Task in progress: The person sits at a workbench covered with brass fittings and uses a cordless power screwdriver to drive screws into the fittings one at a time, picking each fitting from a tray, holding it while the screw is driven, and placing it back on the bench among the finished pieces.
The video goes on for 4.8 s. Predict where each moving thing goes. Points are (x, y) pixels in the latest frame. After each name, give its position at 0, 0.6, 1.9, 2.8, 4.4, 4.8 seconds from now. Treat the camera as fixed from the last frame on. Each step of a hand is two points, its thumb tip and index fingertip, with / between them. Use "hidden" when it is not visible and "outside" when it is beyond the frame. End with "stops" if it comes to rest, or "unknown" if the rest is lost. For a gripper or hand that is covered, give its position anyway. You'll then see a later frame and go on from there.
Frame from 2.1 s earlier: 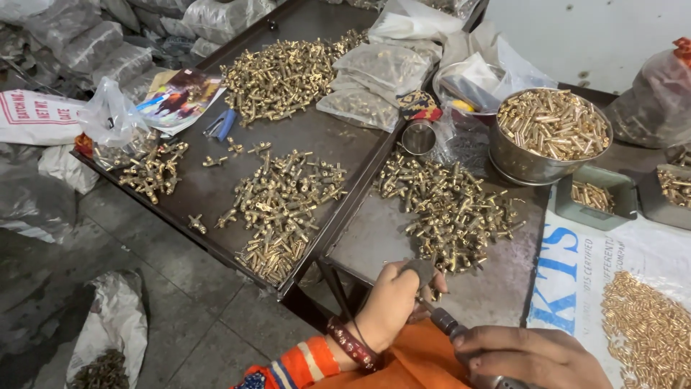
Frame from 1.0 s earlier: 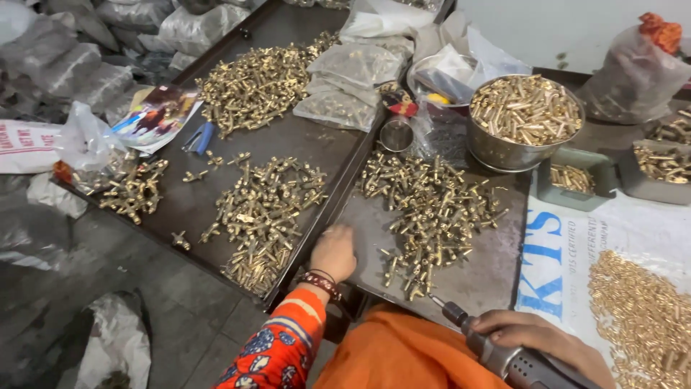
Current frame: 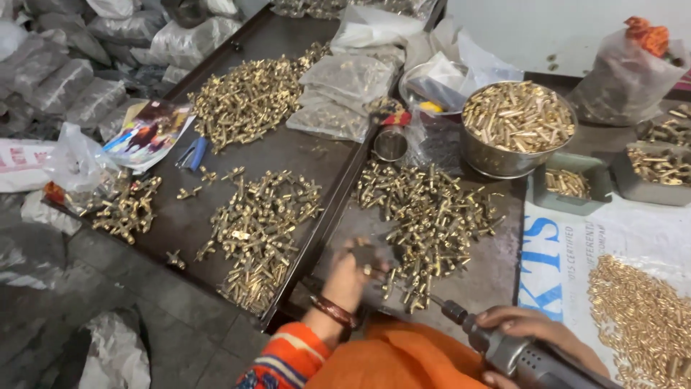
dark gray power screwdriver: (527, 362) (524, 352) (545, 361) (534, 360) hidden (560, 287)
brass valve fitting: (373, 267) (394, 296) hidden hidden hidden hidden
brass valve fitting: hidden hidden hidden hidden (436, 283) (441, 267)
left hand: (360, 248)/(366, 247) (392, 260)/(410, 291) (392, 287)/(388, 266) (404, 257)/(418, 291) (437, 267)/(450, 273) (559, 267)/(561, 248)
right hand: (492, 368)/(497, 326) (482, 366)/(492, 316) (501, 362)/(519, 323) (485, 369)/(497, 327) unknown

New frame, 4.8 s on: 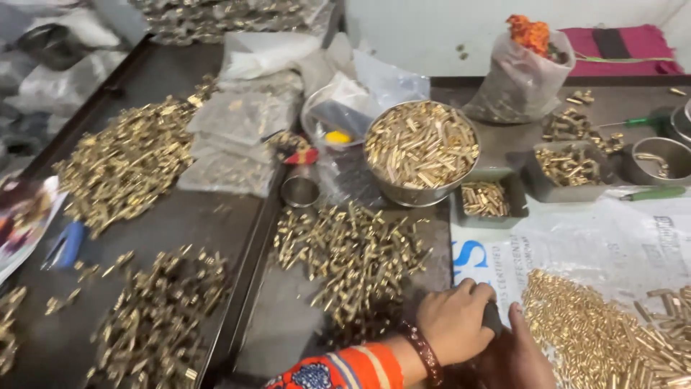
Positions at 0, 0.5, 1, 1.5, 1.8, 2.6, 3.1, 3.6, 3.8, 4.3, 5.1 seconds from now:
dark gray power screwdriver: (493, 330) outside outside outside outside outside (476, 387) outside (394, 371) outside outside
brass valve fitting: (373, 340) (376, 312) (341, 340) (346, 328) (356, 308) (336, 371) (319, 370) hidden hidden hidden outside
left hand: (486, 323)/(484, 298) (369, 294)/(389, 300) (340, 307)/(358, 324) (339, 295)/(358, 313) (350, 285)/(370, 295) (332, 343)/(352, 337) (323, 331)/(341, 362) outside/(374, 357) outside/(363, 380) outside (293, 347)/(331, 385)
right hand: (514, 305)/(466, 302) (612, 212)/(599, 207) (543, 282)/(546, 276) (539, 280)/(545, 277) (479, 271)/(475, 262) outside/(339, 385) outside/(490, 376) outside/(438, 361) (428, 375)/(411, 335) outside/(431, 380) outside

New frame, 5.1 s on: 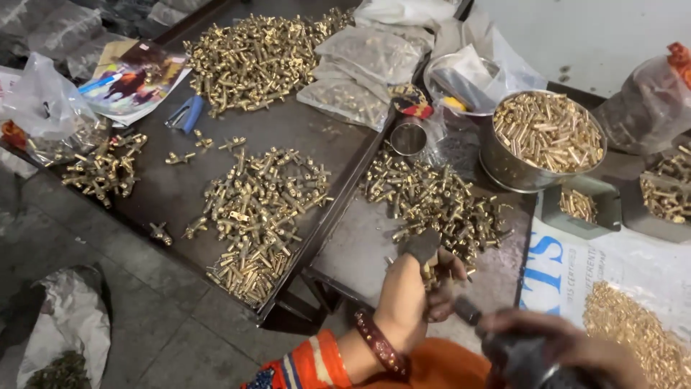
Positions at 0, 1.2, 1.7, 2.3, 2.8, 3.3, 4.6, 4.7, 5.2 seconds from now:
dark gray power screwdriver: (534, 362) (495, 383) (513, 380) (536, 368) (571, 321) (565, 345) (511, 361) (515, 360) (538, 323)
brass valve fitting: (432, 278) (429, 295) hidden hidden hidden hidden hidden hidden hidden
brass valve fitting: hidden hidden hidden (383, 227) (431, 268) (424, 277) hidden hidden hidden
brass valve fitting: hidden hidden hidden hidden hidden hidden hidden (387, 277) (406, 275)
left hand: (430, 240)/(458, 279) (433, 258)/(450, 290) (361, 238)/(374, 240) (372, 236)/(380, 219) (441, 234)/(455, 259) (424, 235)/(450, 263) (369, 280)/(381, 272) (368, 270)/(380, 265) (408, 244)/(416, 267)
right hand: (570, 369)/(557, 342) (507, 380)/(490, 346) outside/(505, 383) (539, 377)/(528, 360) (523, 335)/(542, 292) (525, 359)/(547, 308) (489, 357)/(481, 332) (490, 356)/(478, 333) (487, 332)/(502, 295)

